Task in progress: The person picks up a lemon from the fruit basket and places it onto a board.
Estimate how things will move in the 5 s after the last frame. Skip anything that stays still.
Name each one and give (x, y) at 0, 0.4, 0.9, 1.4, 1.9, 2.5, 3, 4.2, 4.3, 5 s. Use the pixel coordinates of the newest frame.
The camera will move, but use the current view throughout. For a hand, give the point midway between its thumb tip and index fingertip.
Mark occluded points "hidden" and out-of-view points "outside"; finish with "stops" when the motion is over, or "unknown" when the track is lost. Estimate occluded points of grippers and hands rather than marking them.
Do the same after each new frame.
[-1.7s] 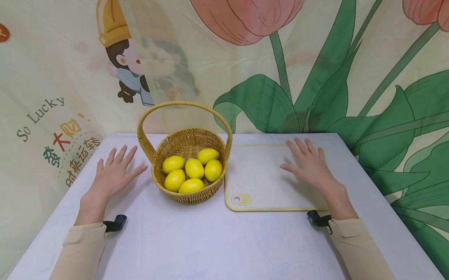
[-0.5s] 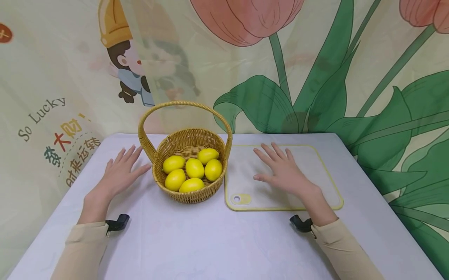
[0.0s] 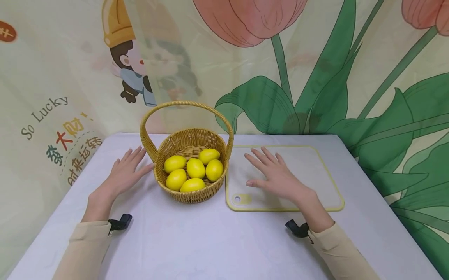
left hand: (147, 156) (150, 156) (154, 156) (154, 155) (156, 154) stops

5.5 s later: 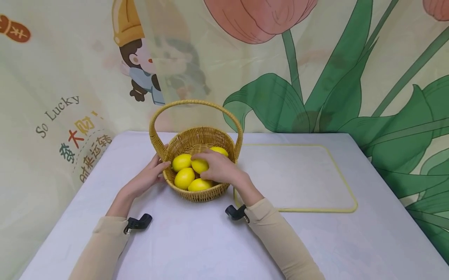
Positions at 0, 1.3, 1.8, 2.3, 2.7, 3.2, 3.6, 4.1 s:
yellow lemon: (200, 165) (222, 147) (236, 139) (256, 128) (253, 136) (251, 147) stops
right hand: (195, 166) (216, 148) (231, 140) (252, 127) (248, 133) (246, 145) stops

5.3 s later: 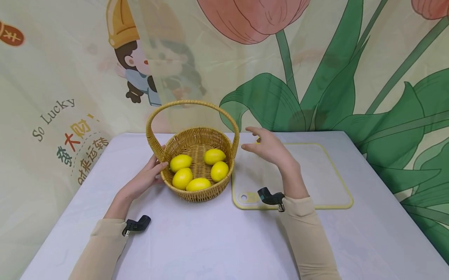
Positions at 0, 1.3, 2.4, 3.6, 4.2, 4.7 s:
yellow lemon: (220, 171) (220, 171) (215, 172) (207, 174) (207, 175) (209, 169)
right hand: (243, 137) (218, 162) (211, 169) (204, 176) (202, 177) (204, 172)

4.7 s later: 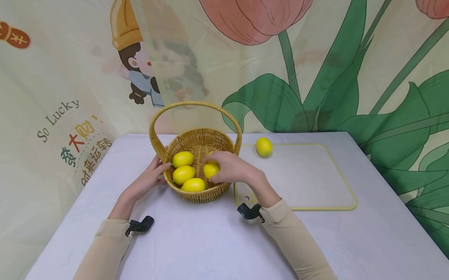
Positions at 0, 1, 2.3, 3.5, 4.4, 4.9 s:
yellow lemon: (212, 170) (227, 161) (254, 141) (246, 149) stops
right hand: (206, 173) (219, 164) (248, 143) (238, 149) (240, 151) (243, 151)

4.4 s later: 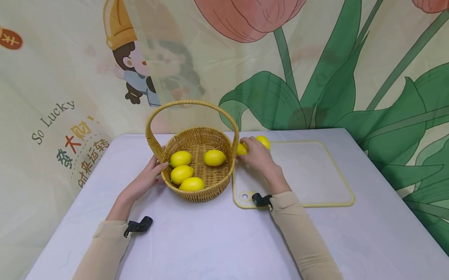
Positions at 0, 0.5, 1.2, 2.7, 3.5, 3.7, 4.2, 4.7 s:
right hand: (237, 150) (241, 149) (241, 148) (240, 146) (240, 146) (239, 146) (241, 142) (246, 135)

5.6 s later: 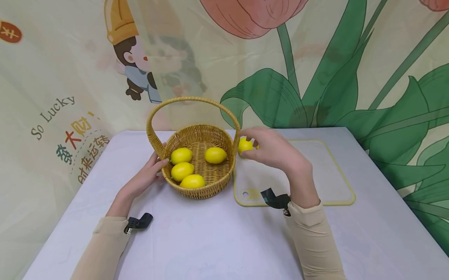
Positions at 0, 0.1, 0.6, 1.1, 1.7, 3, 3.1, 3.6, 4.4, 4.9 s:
yellow lemon: (192, 182) (192, 182) (192, 182) (192, 182) (192, 182) (192, 182) (192, 182) (192, 177) (196, 172) (204, 170)
right hand: (238, 147) (236, 150) (222, 158) (210, 165) (197, 175) (189, 183) (190, 182) (188, 178) (193, 173) (199, 172)

